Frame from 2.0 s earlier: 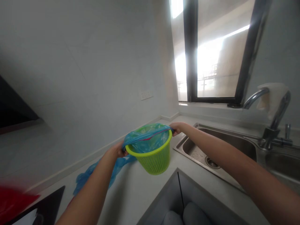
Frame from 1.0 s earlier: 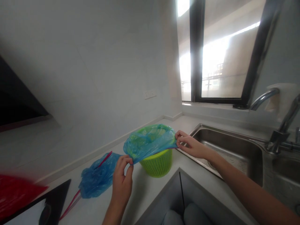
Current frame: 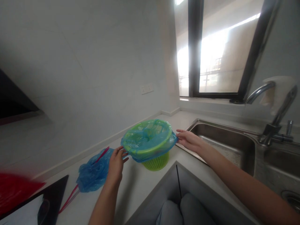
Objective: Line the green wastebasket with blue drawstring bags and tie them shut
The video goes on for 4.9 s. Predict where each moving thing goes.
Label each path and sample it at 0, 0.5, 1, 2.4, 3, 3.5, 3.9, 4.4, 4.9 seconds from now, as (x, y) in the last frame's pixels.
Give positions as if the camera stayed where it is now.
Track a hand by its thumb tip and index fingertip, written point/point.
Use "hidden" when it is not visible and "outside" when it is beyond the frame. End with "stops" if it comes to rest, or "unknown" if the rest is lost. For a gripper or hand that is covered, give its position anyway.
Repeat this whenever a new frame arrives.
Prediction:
blue drawstring bag: (149, 140) (149, 139) (145, 136) (146, 134) (146, 131) (140, 134) (141, 135) (137, 134) (138, 134)
right hand: (175, 135)/(177, 131) (175, 130)/(174, 130) (171, 127)/(171, 126) (161, 123)/(161, 124) (161, 114)/(162, 114) (156, 115)/(157, 115) (157, 115)/(161, 119) (156, 128)/(158, 130) (149, 122)/(150, 124)

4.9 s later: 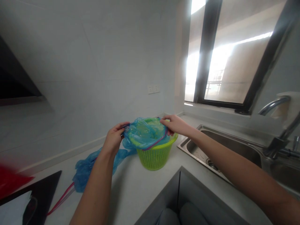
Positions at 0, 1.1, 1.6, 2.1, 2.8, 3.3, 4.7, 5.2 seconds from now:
blue drawstring bag: (147, 133) (145, 128) (144, 129) (142, 129) (151, 125) (151, 127) (152, 128) (152, 130)
right hand: (161, 122)/(160, 124) (160, 110)/(160, 111) (159, 106)/(157, 109) (146, 110)/(147, 112) (182, 96)/(177, 98) (191, 103)/(188, 105) (189, 111)/(194, 102) (177, 117)/(175, 108)

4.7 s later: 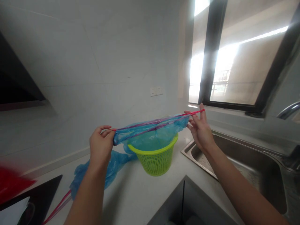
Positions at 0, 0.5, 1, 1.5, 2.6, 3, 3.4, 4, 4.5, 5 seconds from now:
blue drawstring bag: (153, 133) (152, 136) (148, 139) (156, 140) (159, 141) (158, 140) (155, 140) (153, 140) (155, 134) (154, 135)
left hand: (118, 131)/(113, 128) (124, 131)/(123, 137) (137, 125)/(138, 132) (147, 122)/(149, 127) (158, 126)/(152, 125) (158, 128)/(156, 127) (152, 125)/(153, 123) (153, 125)/(155, 124) (132, 122)/(128, 121) (125, 121)/(121, 120)
right hand: (194, 114)/(200, 104) (180, 122)/(178, 111) (148, 131)/(152, 136) unknown

